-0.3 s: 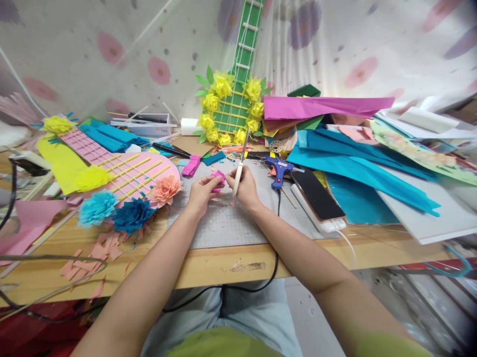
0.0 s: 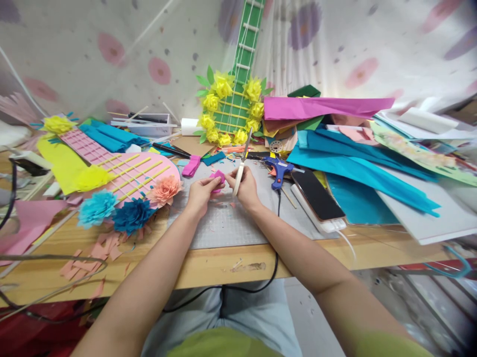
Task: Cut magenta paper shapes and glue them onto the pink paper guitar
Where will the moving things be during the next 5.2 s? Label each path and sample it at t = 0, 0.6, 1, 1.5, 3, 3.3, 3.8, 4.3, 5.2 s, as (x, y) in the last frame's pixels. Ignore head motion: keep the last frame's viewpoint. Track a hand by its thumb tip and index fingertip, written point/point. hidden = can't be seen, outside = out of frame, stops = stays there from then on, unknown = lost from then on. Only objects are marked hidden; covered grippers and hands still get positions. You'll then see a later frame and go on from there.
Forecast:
white-handled scissors: (241, 167) (224, 187) (225, 185) (227, 186) (227, 185) (230, 184) (235, 184) (240, 187) (240, 187)
small folded magenta paper piece: (218, 178) (202, 168) (206, 169) (207, 171) (207, 171) (209, 172) (211, 176) (214, 178) (215, 181)
left hand: (222, 178)/(221, 179) (199, 167)/(200, 168) (207, 169)/(206, 169) (208, 170)/(209, 170) (208, 172)/(208, 174) (210, 173)/(210, 175) (214, 174)/(212, 176) (217, 177)/(215, 178) (218, 182)/(218, 183)
right hand: (226, 176)/(234, 174) (217, 199)/(225, 194) (218, 197)/(226, 195) (220, 197)/(226, 197) (222, 196)/(231, 197) (228, 196)/(235, 196) (235, 194)/(239, 195) (243, 201)/(249, 199) (243, 198)/(247, 198)

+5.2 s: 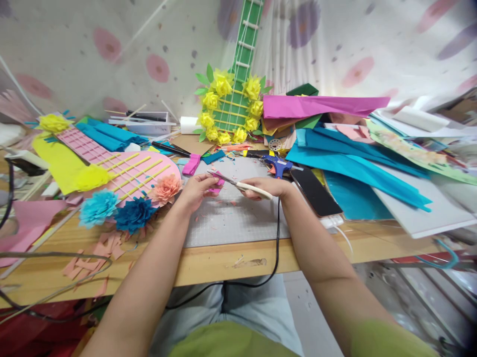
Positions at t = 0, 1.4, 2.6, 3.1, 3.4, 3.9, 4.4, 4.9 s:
white-handled scissors: (241, 185) (234, 175) (229, 182) (229, 182) (235, 166) (233, 176) (242, 169) (238, 170)
left hand: (220, 180)/(219, 182) (224, 183)/(224, 181) (211, 175)/(206, 175) (210, 173)/(207, 173) (217, 179)/(216, 177) (220, 183)/(221, 179) (222, 176)/(221, 176) (218, 174)/(217, 175)
right hand: (245, 196)/(248, 196) (226, 184)/(227, 184) (228, 194)/(234, 189) (229, 195)/(235, 189) (228, 173)/(229, 184) (222, 183)/(224, 182) (221, 177)/(232, 175) (219, 179)/(229, 177)

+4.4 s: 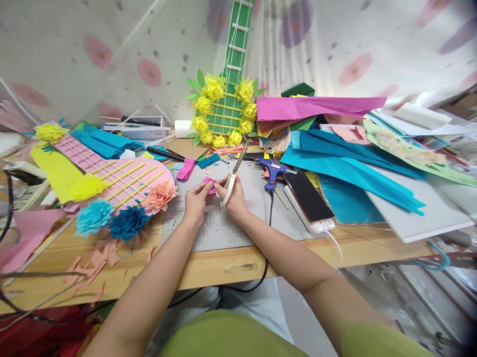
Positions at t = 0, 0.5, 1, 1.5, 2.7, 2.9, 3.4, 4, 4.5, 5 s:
white-handled scissors: (233, 176) (230, 176) (232, 177) (226, 174) (228, 191) (229, 191) (233, 187) (228, 192) stops
left hand: (213, 183)/(214, 182) (209, 181)/(209, 181) (212, 183)/(212, 183) (205, 181)/(204, 179) (213, 187)/(212, 186) (212, 188)/(212, 187) stops
right hand: (213, 184)/(224, 182) (211, 187)/(221, 184) (213, 185)/(223, 183) (218, 184)/(228, 183) (228, 202)/(234, 196) (229, 201)/(235, 196) (232, 196)/(239, 194) (227, 203)/(232, 195) stops

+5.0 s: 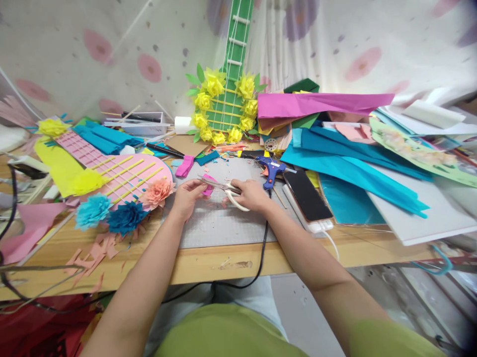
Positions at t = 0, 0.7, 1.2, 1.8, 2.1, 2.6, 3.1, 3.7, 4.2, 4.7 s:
white-handled scissors: (227, 188) (230, 185) (233, 178) (235, 190) (234, 192) (235, 192) (235, 178) (233, 176) (231, 178) (227, 190)
left hand: (207, 186)/(206, 186) (207, 185)/(206, 185) (215, 190)/(214, 191) (207, 196)/(208, 194) (205, 199)/(206, 197) (205, 199)/(206, 198) (215, 189)/(215, 189) (216, 189)/(216, 188) (216, 189)/(214, 189) (206, 185)/(203, 183)
right hand: (225, 198)/(230, 189) (229, 192)/(237, 191) (225, 189)/(234, 186) (236, 198)/(243, 192) (235, 200)/(243, 194) (237, 199)/(244, 194) (219, 191)/(228, 187) (217, 191)/(227, 185) (220, 194)/(229, 188) (225, 205)/(231, 195)

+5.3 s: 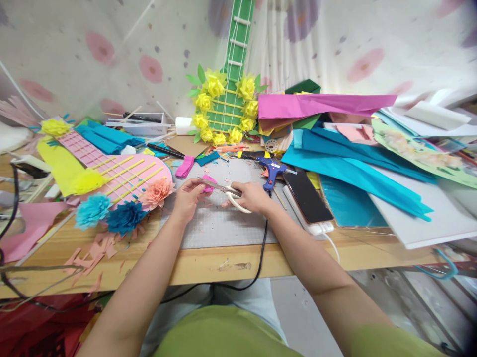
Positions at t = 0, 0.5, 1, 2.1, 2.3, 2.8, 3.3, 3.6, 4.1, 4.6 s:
white-handled scissors: (227, 190) (230, 184) (234, 175) (230, 186) (226, 189) stops
right hand: (225, 202)/(234, 197) (228, 194)/(236, 193) (214, 188)/(224, 187) (226, 201)/(234, 192) (224, 203)/(232, 194) (222, 203)/(230, 195) (223, 201)/(233, 194) stops

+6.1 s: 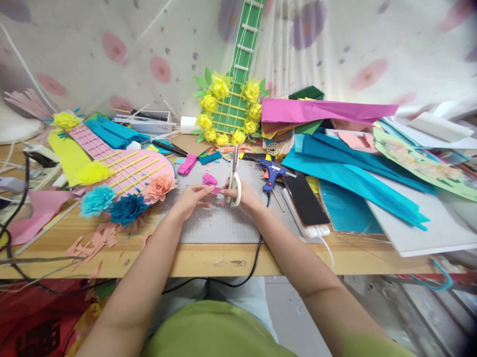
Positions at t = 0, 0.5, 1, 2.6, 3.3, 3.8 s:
white-handled scissors: (234, 177) (222, 185) (219, 188) (242, 174) stops
small folded magenta paper piece: (216, 191) (209, 187) (205, 187) (185, 173) hidden hidden
left hand: (214, 188)/(216, 190) (207, 181)/(206, 179) (203, 179)/(201, 177) (187, 179)/(186, 174) (153, 149)/(138, 153) (149, 163)/(134, 160)
right hand: (220, 192)/(227, 187) (217, 196)/(227, 192) (212, 201)/(224, 195) (234, 174)/(238, 183) (231, 176)/(237, 184) (230, 177)/(237, 184)

